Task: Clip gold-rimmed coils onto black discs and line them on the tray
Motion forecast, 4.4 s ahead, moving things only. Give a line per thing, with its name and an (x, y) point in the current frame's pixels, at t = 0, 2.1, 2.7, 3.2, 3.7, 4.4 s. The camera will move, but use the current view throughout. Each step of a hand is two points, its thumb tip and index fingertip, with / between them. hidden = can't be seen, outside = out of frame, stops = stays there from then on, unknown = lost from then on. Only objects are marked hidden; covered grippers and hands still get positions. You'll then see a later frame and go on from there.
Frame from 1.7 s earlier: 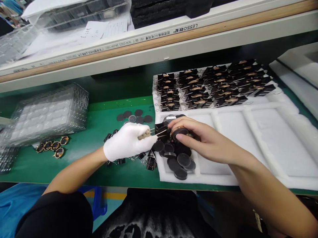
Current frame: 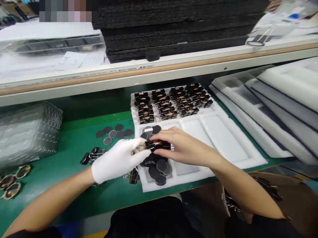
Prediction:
gold-rimmed coil with black disc: (161, 145) hidden hidden hidden (206, 110) (206, 110)
gold-rimmed coil: hidden outside (37, 178) (65, 174) (118, 164) (136, 162)
black disc: hidden (177, 163) (176, 162) (164, 167) (138, 166) (152, 166)
left hand: (149, 150)/(145, 152) outside (44, 172)/(43, 169) (72, 175)/(66, 173) (110, 162)/(119, 157) (106, 153)/(105, 147)

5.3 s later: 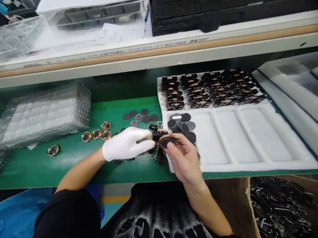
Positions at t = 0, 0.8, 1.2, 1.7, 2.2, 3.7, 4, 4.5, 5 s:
gold-rimmed coil: (168, 141) (148, 137) (153, 108) (152, 115) (164, 102) (179, 126) (188, 138) (187, 137) (201, 138)
black disc: (168, 143) (168, 150) (172, 127) (172, 132) (180, 118) (171, 133) (174, 146) hidden hidden
black binder clip: (157, 136) (151, 141) (152, 122) (151, 123) (167, 118) (186, 130) (192, 138) (193, 139) (203, 140)
black binder clip: hidden hidden hidden hidden hidden (156, 130) (169, 143) (170, 139) (186, 137)
left hand: (152, 141)/(144, 146) (149, 148)/(132, 146) (145, 130)/(132, 134) (146, 129)/(134, 135) (126, 131)/(115, 135) (148, 137)/(132, 144) (159, 152)/(140, 158) (162, 136)/(156, 154) (183, 145)/(173, 148)
right hand: (167, 143)/(166, 137) (155, 142)/(156, 142) (158, 113)/(159, 116) (156, 120)/(157, 121) (171, 102)/(170, 112) (171, 135)/(170, 135) (180, 149)/(177, 150) (181, 140)/(177, 142) (196, 149)/(184, 131)

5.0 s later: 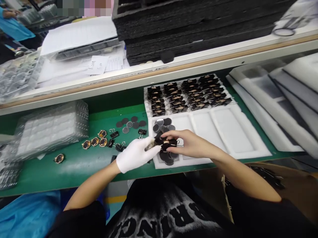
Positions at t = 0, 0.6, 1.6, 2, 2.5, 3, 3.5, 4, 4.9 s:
gold-rimmed coil: (166, 142) (229, 107) (226, 110) stops
black binder clip: (173, 142) (237, 106) hidden hidden hidden hidden hidden hidden hidden
black binder clip: (158, 141) (222, 110) (219, 112) stops
gold-rimmed coil: (102, 134) (102, 134) (102, 134) (101, 136) (108, 129) (142, 141) (144, 144) (144, 144) (157, 150)
black disc: hidden hidden hidden hidden hidden (162, 148) (145, 145) (144, 145) (158, 150)
left hand: (159, 147)/(153, 150) (150, 146)/(153, 142) (120, 135)/(121, 133) (105, 137)/(101, 130) (110, 128)/(113, 125) (142, 137)/(145, 132) (147, 145)/(150, 134) (146, 145)/(140, 125) (131, 129)/(122, 140)
right hand: (167, 150)/(160, 135) (230, 108)/(231, 106) (165, 146)/(162, 138) (166, 149)/(162, 143) (165, 149)/(164, 148) (168, 150)/(159, 149) (153, 150)/(146, 144) (145, 144)/(145, 139) (158, 150)/(159, 147)

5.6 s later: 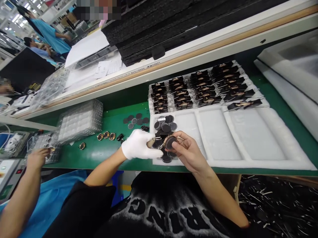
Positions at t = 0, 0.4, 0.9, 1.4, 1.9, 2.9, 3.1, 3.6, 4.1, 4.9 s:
gold-rimmed coil: (170, 143) (155, 139) (143, 136) (136, 136) (140, 138) (126, 139) (130, 143) (141, 134) (143, 137) (180, 141)
black disc: (171, 143) (159, 140) (149, 137) (142, 138) (146, 140) (136, 141) (139, 145) (149, 134) (150, 138) (185, 146)
black binder clip: (158, 142) (151, 140) (141, 140) (139, 140) (148, 131) (141, 135) (144, 137) (155, 129) (156, 133) (193, 142)
black binder clip: hidden hidden hidden hidden hidden (126, 139) (131, 140) (136, 139) (143, 142) (172, 146)
left hand: (159, 151)/(144, 146) (155, 147)/(140, 147) (136, 141)/(126, 147) (135, 142)/(125, 149) (123, 139)/(115, 142) (129, 141)/(124, 149) (137, 145)/(124, 148) (138, 145)/(128, 151) (145, 149)/(137, 156) (150, 143)/(153, 138)
right hand: (171, 142)/(172, 139) (158, 139)/(162, 137) (148, 135)/(152, 132) (140, 137)/(144, 134) (143, 138)/(147, 135) (133, 142)/(136, 140) (137, 145)/(140, 142) (145, 134)/(149, 132) (147, 139)/(152, 137) (188, 150)/(185, 142)

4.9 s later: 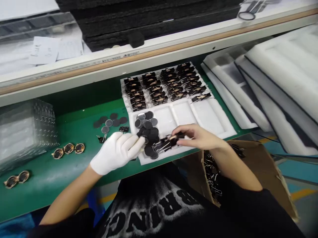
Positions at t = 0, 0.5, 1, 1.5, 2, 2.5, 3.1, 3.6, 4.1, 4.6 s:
gold-rimmed coil: (173, 138) (209, 101) (205, 102) (202, 105) stops
black binder clip: (165, 144) (201, 103) (199, 104) (196, 107) stops
gold-rimmed coil: (79, 148) (79, 148) (79, 148) (79, 148) (79, 148) hidden hidden (106, 146) (120, 151) (117, 143)
black disc: hidden hidden hidden hidden hidden (152, 135) (122, 154) (107, 146) (123, 151) (120, 144)
left hand: (138, 146)/(141, 140) (134, 145)/(135, 139) (127, 147)/(128, 142) (64, 156)/(56, 149) (93, 153)/(86, 139) (98, 143)/(92, 135) (92, 148)/(90, 142) (102, 148)/(109, 136) (104, 142)/(101, 140) (109, 142)/(104, 147)
right hand: (178, 143)/(172, 136) (208, 104)/(211, 100) (203, 104)/(207, 99) (163, 145)/(157, 136) (155, 145)/(154, 140) (156, 137)/(154, 134) (126, 154)/(124, 151) (119, 154)/(101, 159) (123, 150)/(123, 147) (121, 140)/(121, 139)

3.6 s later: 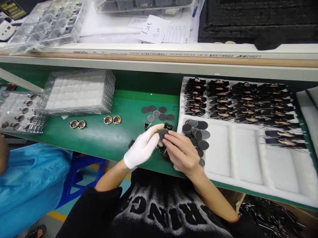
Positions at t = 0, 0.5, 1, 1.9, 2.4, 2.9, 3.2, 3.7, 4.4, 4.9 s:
gold-rimmed coil: (162, 134) (173, 146) (178, 138) (183, 157) (189, 140) (202, 138) (194, 140) (185, 149) stops
black disc: (162, 135) (173, 147) (178, 140) (181, 158) (188, 140) (201, 138) (194, 140) (184, 149) stops
black binder clip: hidden hidden (165, 129) (176, 146) (179, 145) (198, 147) (192, 149) (186, 158) hidden hidden
black binder clip: hidden hidden hidden hidden hidden hidden hidden (140, 126) (167, 137) (167, 141)
left hand: (158, 134)/(163, 126) (153, 128)/(147, 124) (163, 132)/(157, 133) (172, 154)/(157, 151) (175, 152)/(161, 154) (149, 136)/(140, 141) (150, 140)/(137, 141) (138, 124)/(138, 128) (164, 142)/(156, 148) (163, 146)/(155, 153)
right hand: (168, 147)/(159, 145) (174, 146)/(173, 143) (183, 137)/(178, 135) (184, 156)/(182, 153) (191, 137)/(187, 136) (205, 134)/(197, 137) (196, 136)/(189, 138) (184, 144)/(178, 144) stops

